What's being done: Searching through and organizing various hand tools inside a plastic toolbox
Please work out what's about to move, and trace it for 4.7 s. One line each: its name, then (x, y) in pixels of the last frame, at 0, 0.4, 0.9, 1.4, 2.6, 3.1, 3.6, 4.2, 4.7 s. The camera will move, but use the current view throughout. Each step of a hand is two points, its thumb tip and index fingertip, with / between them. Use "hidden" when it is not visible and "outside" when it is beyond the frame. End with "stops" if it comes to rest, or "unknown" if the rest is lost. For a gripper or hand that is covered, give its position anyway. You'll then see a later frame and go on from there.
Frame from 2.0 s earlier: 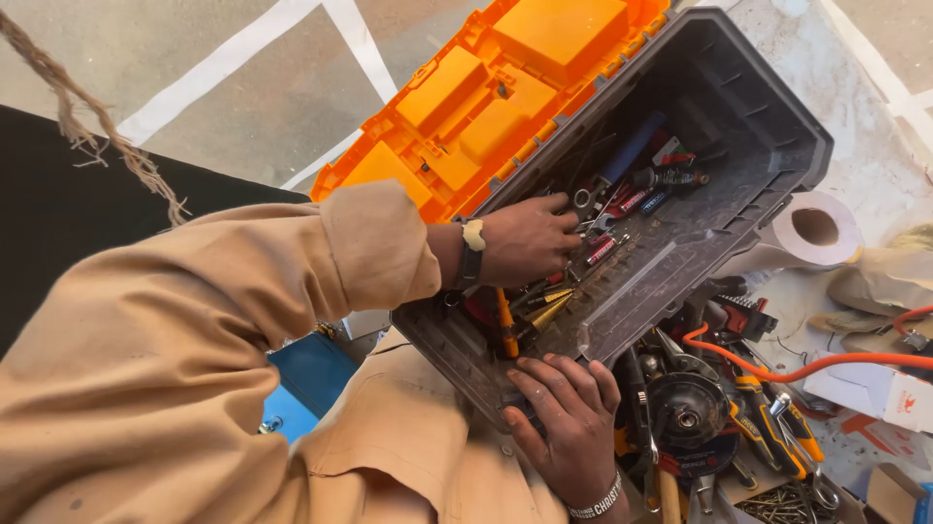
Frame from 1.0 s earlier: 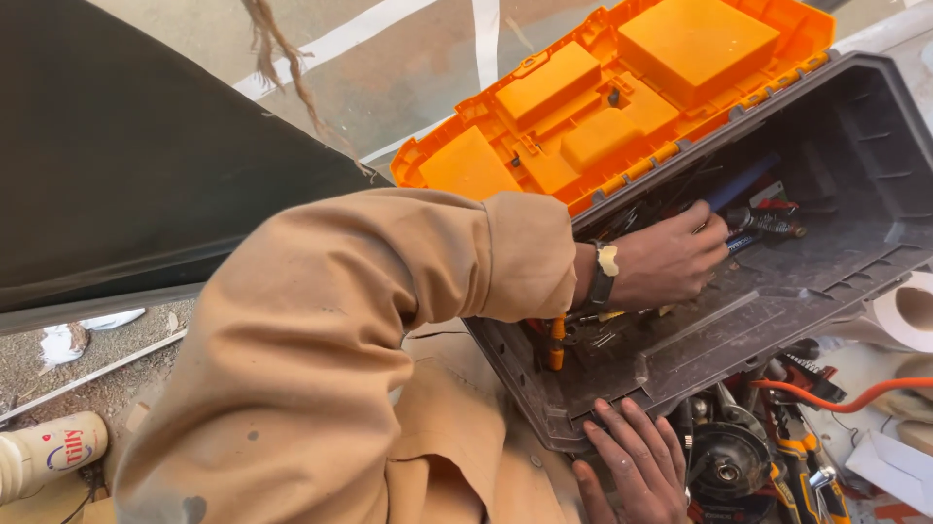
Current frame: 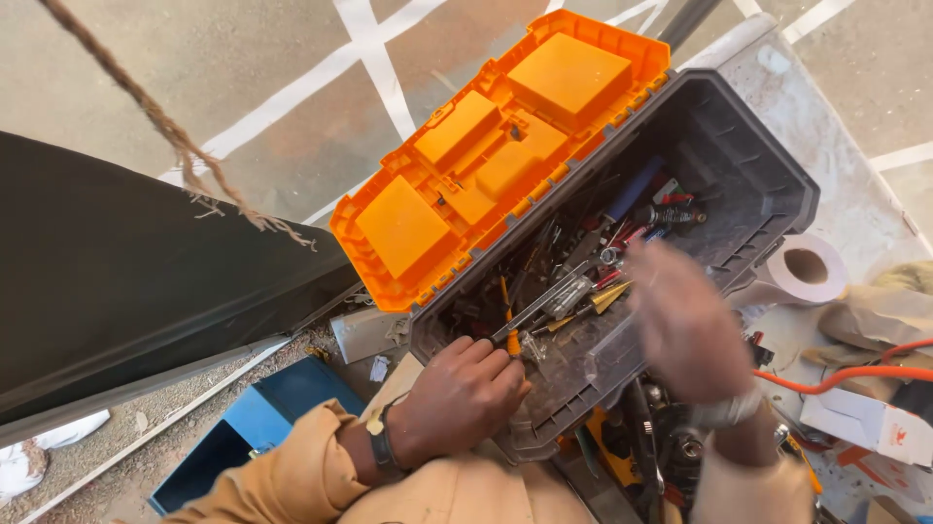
blue-handled screwdriver: (615, 211) (623, 231) (648, 253) (679, 261) (604, 290) (610, 292) (614, 273) stops
left hand: (533, 387)/(509, 382) (530, 381)/(511, 373) (531, 384)/(514, 374) (535, 387)/(514, 379) (533, 385)/(520, 371) (534, 391)/(527, 370) (539, 384)/(515, 378) stops
right hand: (634, 298)/(620, 267) (665, 207)/(649, 199) (701, 240)/(675, 244) (720, 241)/(693, 237) (634, 223)/(606, 216) (680, 269)/(646, 263) (539, 299)/(539, 268) (549, 289)/(550, 250) (599, 298)/(584, 289)

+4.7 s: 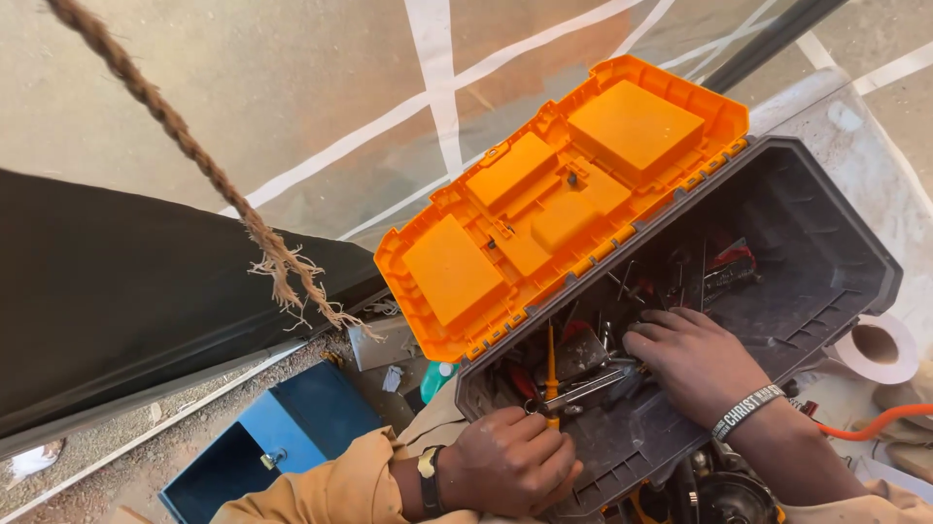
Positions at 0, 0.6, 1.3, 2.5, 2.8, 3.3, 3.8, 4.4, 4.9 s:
grey toolbox with orange lid: (656, 291) (637, 278) (620, 271) (637, 277) (629, 281) (634, 286) (630, 281) (629, 288) (639, 299)
orange screwdriver: (551, 376) (551, 376) (551, 376) (551, 376) (551, 376) (551, 376) (551, 376) (570, 375) (666, 484)
clear bit case with yellow label: hidden hidden (638, 304) (634, 298) (650, 304) (612, 331) (548, 334) stops
left hand: (583, 472)/(565, 453) (572, 493)/(543, 476) (560, 491)/(543, 477) (567, 491)/(548, 475) (570, 493)/(552, 473) (574, 494)/(555, 474) (570, 493)/(555, 472) (566, 500)/(552, 482) (561, 460)/(556, 442)
right hand: (649, 361)/(632, 349) (568, 366)/(558, 361) (646, 375)/(648, 369) (659, 311)/(632, 285) (664, 297)/(679, 312) (611, 314)/(618, 331) (619, 346)/(615, 302) (626, 346)/(620, 330) outside

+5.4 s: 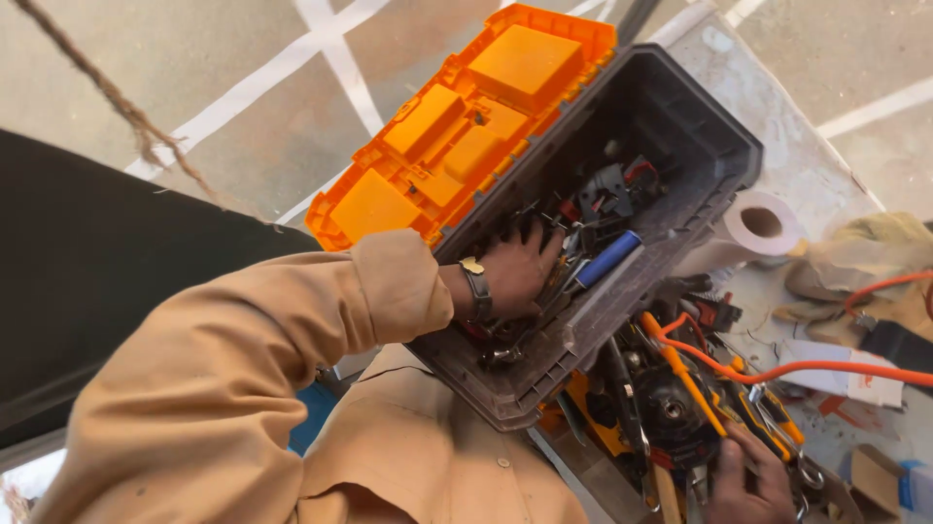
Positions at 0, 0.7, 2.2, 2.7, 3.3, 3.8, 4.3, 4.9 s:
grey toolbox with orange lid: (561, 211) (561, 211) (561, 211) (561, 211) (561, 211) (561, 211) (561, 211) (532, 210)
blue-handled screwdriver: (586, 277) (599, 277) (601, 250) (603, 226) (775, 475) (766, 434) (756, 433) hidden
orange screwdriver: (682, 373) (642, 367) stops
long silver combination wrench: (501, 324) (499, 336) hidden (485, 285) (585, 299) (659, 310) (688, 340) (688, 340)
left hand: (539, 316)/(561, 233) (573, 287)/(565, 232) (580, 271)/(568, 228) (575, 245)/(581, 228) (690, 443)/(709, 433) (733, 408)/(771, 408) (679, 456)/(695, 436) (472, 355)/(477, 334)
right hand: (722, 441)/(729, 426) (698, 462)/(713, 447) (663, 507)/(660, 486) (671, 509)/(662, 489) outside (791, 495)/(828, 458) (760, 483)/(759, 447) (630, 189)/(607, 147)

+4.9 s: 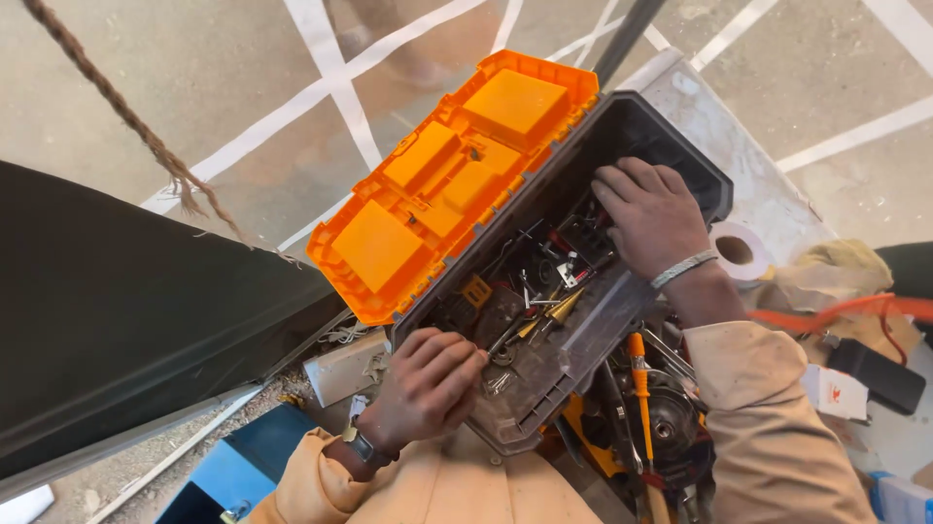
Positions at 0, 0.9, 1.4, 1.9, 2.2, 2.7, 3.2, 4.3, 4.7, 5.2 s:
red C-clamp: (583, 233) (583, 233) (583, 233) (572, 246) (580, 245) (596, 235) (603, 349) (672, 382) (665, 377) hidden
hex key set in red holder: hidden (615, 189) (615, 189) (615, 189) (615, 189) (615, 189) (615, 189) (640, 177) (650, 173) (415, 285)
left hand: (484, 379)/(487, 359) (478, 379)/(479, 362) (484, 380)/(483, 366) (480, 384)/(481, 356) (483, 388)/(483, 360) (483, 384)/(482, 361) (477, 384)/(478, 368) (646, 226)/(638, 216) (636, 203)/(636, 181) (436, 288)/(439, 276)
right hand: (620, 220)/(599, 182) (675, 409)/(651, 390) (560, 291)/(568, 240) (599, 227)/(581, 221) (601, 235)/(594, 241) (615, 225)/(613, 253) (595, 359)/(601, 362) (625, 419)/(669, 385) (628, 427)/(676, 383) (513, 325)/(503, 290)

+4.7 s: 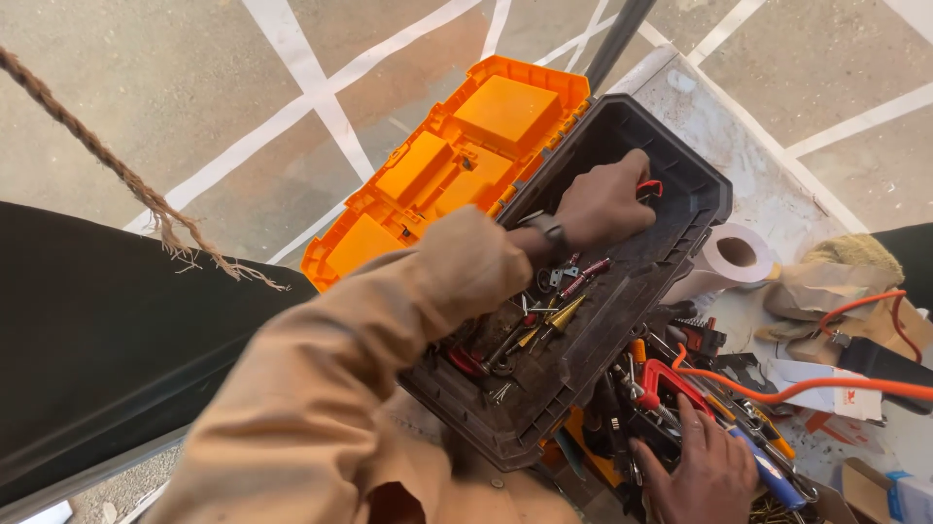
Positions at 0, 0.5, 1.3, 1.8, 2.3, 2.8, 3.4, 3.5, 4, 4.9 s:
red C-clamp: (671, 390) hidden hidden hidden hidden hidden (638, 389) stops
red C-clamp: (471, 357) (471, 357) (471, 357) (471, 357) (471, 357) (471, 357) (471, 357) (471, 357) (471, 357) (485, 337)
clear bit case with yellow label: (465, 309) (465, 309) (465, 309) hidden hidden hidden (516, 306) (422, 339) (343, 369) (337, 377)
hex key set in red holder: (647, 189) (406, 317) (380, 335) (376, 335) (370, 336) (378, 339) (353, 297) (391, 293) (338, 332) (330, 340)
left hand: (636, 213)/(636, 190) (432, 310)/(434, 299) (421, 326)/(418, 312) (424, 329)/(418, 308) (424, 331)/(416, 309) (427, 328)/(420, 311) (445, 365)/(421, 284) (468, 369)/(451, 290) (381, 380)/(389, 321) (385, 389)/(398, 331)
right hand: (635, 440)/(683, 394) (514, 340)/(503, 303) (519, 312)/(508, 316) (487, 316)/(490, 311) (491, 312)/(473, 307) (499, 318)/(498, 321) (511, 346)/(520, 309) (461, 373)/(472, 338) (542, 289)/(541, 265) (545, 315)/(546, 314)

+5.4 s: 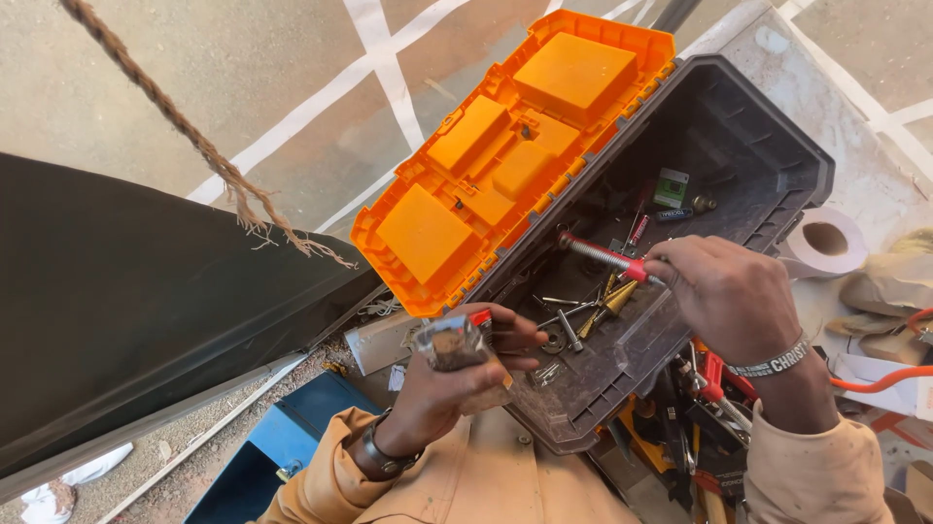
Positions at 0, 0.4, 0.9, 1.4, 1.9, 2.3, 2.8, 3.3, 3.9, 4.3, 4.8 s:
red C-clamp: (612, 259) (658, 277) (593, 330) (428, 315) (369, 298) (374, 275) (472, 348) (419, 362) (362, 321) (366, 314) (383, 318)
clear bit case with yellow label: (456, 346) (499, 341) (509, 333) (354, 403) (317, 395) (355, 375) (458, 456) (439, 447) (397, 391) (408, 379) (422, 380)
hex key set in red holder: (478, 322) (517, 309) (535, 305) (372, 370) (329, 365) (368, 344) (455, 428) hidden hidden hidden hidden
grey metal housing part: hidden hidden hidden hidden hidden (703, 206) (532, 357) (468, 349) (414, 310) (414, 301) (431, 302)
left hand: (500, 366)/(521, 320) (519, 338)/(549, 304) (528, 343)/(566, 303) (374, 438)/(400, 393) (352, 416)/(369, 371) (404, 388)/(416, 325) (483, 427)/(499, 387) (453, 400)/(458, 388) (414, 363)/(397, 342) (424, 356)/(402, 332) (438, 361)/(421, 334)
right hand: (647, 268)/(653, 263) (667, 290)/(675, 286) (587, 422)/(586, 401) (623, 219)/(627, 187) (625, 210)/(655, 159) (720, 237)/(690, 157) (561, 385)/(525, 378) (524, 420)/(493, 378) (638, 283)/(614, 278) (624, 279)/(626, 290) (635, 243)/(639, 231)

